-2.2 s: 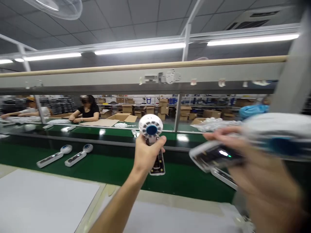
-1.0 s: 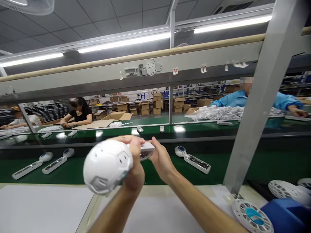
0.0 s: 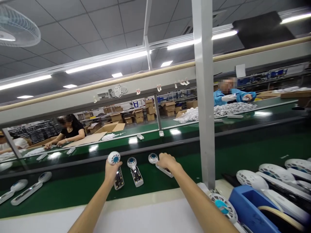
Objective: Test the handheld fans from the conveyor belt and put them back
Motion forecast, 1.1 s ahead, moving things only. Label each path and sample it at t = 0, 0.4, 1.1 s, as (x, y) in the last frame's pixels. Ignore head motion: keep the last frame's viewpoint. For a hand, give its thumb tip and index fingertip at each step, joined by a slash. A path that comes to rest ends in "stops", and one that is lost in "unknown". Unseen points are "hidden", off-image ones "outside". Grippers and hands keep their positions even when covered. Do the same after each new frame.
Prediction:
white handheld fan: (117, 170) (112, 169) (90, 178)
white handheld fan: (160, 164) (155, 169) (134, 155)
left hand: (121, 159)/(117, 159) (114, 170)/(113, 166) (151, 198)/(153, 196)
right hand: (155, 161)/(158, 160) (153, 170)/(156, 171) (132, 162)/(131, 157)

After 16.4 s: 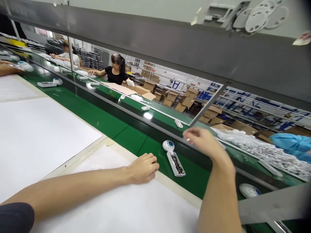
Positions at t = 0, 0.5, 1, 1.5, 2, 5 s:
white handheld fan: (174, 159) (166, 152) (173, 127) (171, 121) (187, 115) hidden
left hand: (154, 170)/(155, 171) (154, 170)/(155, 171) (154, 170)/(155, 171) (154, 171)/(155, 171) (154, 171)/(155, 171) (152, 164)/(160, 158)
right hand: (186, 136)/(185, 136) (160, 149)/(162, 150) (172, 131)/(169, 126) (169, 137)/(168, 108) (180, 129)/(180, 109) unknown

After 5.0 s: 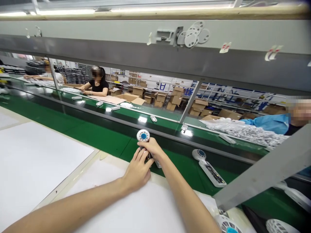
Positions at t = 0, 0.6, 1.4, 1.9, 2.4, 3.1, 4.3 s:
white handheld fan: (157, 162) (148, 147) (139, 135) (135, 130) (136, 130) (136, 131) (132, 128)
white handheld fan: (209, 168) (209, 168) (209, 168) (167, 155) (161, 150) (127, 122) (158, 121)
left hand: (148, 168)/(154, 161) (148, 167)/(151, 165) (146, 143)/(143, 132) (143, 142)/(143, 127) (145, 145)/(143, 125) (146, 146)/(143, 124) (143, 146)/(142, 124)

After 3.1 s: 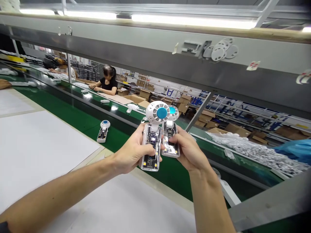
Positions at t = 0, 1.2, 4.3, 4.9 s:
white handheld fan: (154, 137) (152, 134) (134, 144) (125, 140)
white handheld fan: (226, 189) (226, 189) (226, 189) (157, 146)
left hand: (159, 152)/(156, 129) (157, 152)/(155, 129) (139, 141)/(136, 139) (145, 148)/(141, 141)
right hand: (168, 139)/(166, 127) (178, 145)/(175, 119) unknown

